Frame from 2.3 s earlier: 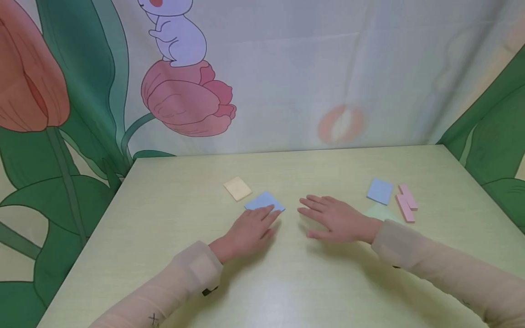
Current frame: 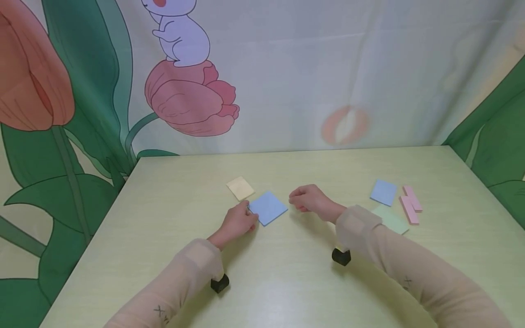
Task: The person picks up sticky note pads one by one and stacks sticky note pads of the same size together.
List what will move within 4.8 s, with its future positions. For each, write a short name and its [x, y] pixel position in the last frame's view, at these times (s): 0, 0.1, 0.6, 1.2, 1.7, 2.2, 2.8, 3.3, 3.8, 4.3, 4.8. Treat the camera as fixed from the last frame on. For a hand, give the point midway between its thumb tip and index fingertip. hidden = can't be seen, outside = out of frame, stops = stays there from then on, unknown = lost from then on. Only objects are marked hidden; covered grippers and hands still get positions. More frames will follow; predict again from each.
right hand: [281, 195] [280, 194] [278, 191] [274, 195] [276, 199] [277, 202] [279, 206] [279, 206] [279, 207] [280, 208] [283, 211]

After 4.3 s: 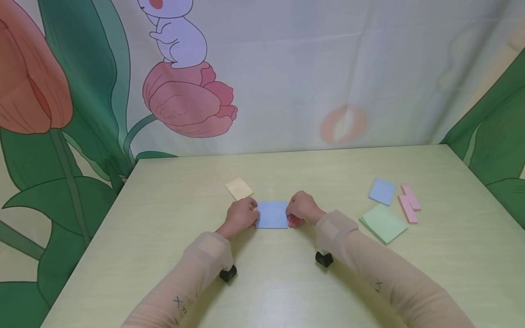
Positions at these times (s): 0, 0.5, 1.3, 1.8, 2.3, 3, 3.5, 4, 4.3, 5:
left hand: [252, 205] [250, 206] [252, 207] [252, 209] [259, 211] [268, 217] [274, 219] [286, 222] [292, 224] [303, 225]
right hand: [279, 208] [282, 211] [280, 212] [284, 211] [293, 211] [313, 214] [326, 216] [343, 210] [349, 208] [362, 202]

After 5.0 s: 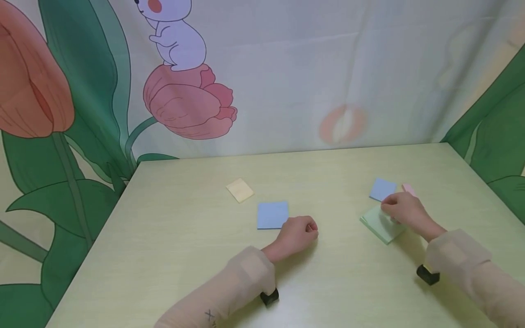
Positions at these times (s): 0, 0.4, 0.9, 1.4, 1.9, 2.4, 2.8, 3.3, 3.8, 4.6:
large green sticky note pad: [384, 223] [384, 223] [384, 223] [383, 223] [381, 224] [382, 225] [381, 225] [379, 228] [376, 230] [376, 231]
left hand: [304, 225] [315, 226] [326, 224] [332, 222] [333, 217] [338, 212] [342, 214] [341, 216] [339, 216] [333, 221]
right hand: [363, 202] [367, 201] [370, 202] [367, 204] [369, 202] [383, 213] [379, 215] [374, 216] [375, 215] [370, 219]

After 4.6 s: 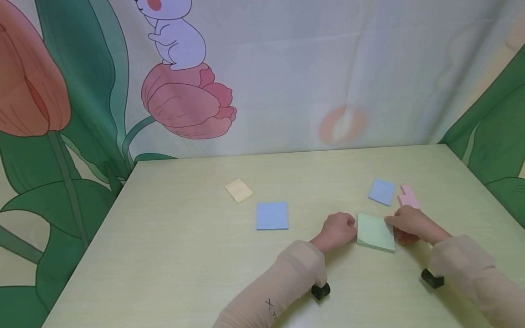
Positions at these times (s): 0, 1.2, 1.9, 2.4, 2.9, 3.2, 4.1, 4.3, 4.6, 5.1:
left hand: [333, 222] [333, 221] [308, 202] [289, 196] [279, 197] [272, 196] [257, 199] stops
right hand: [369, 220] [364, 212] [346, 211] [340, 213] [342, 220] stops

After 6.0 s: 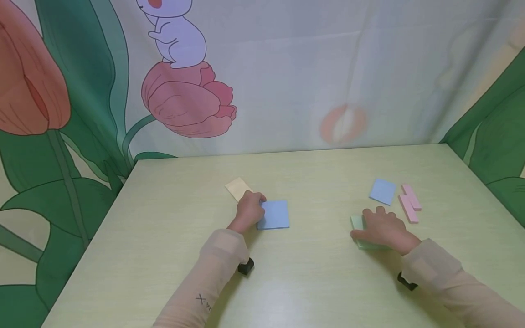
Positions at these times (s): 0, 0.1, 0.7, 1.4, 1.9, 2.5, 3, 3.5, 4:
large green sticky note pad: [372, 231] [373, 232] [373, 232] [372, 232] [369, 231] [358, 226] [344, 222] [332, 217] [320, 214]
right hand: [342, 220] [342, 220] [342, 219] [343, 220] [339, 216] [330, 211] [319, 207] [309, 204] [299, 202]

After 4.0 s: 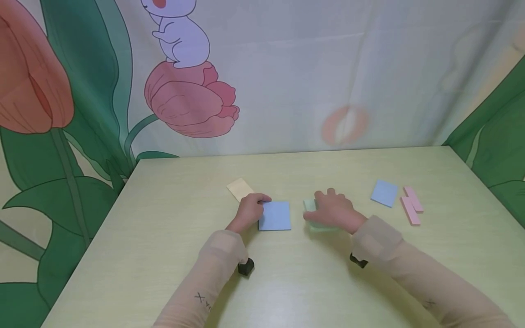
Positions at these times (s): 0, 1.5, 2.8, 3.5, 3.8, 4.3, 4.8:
large green sticky note pad: [322, 215] [289, 215] [280, 215] stops
right hand: [301, 203] [272, 204] [262, 204] stops

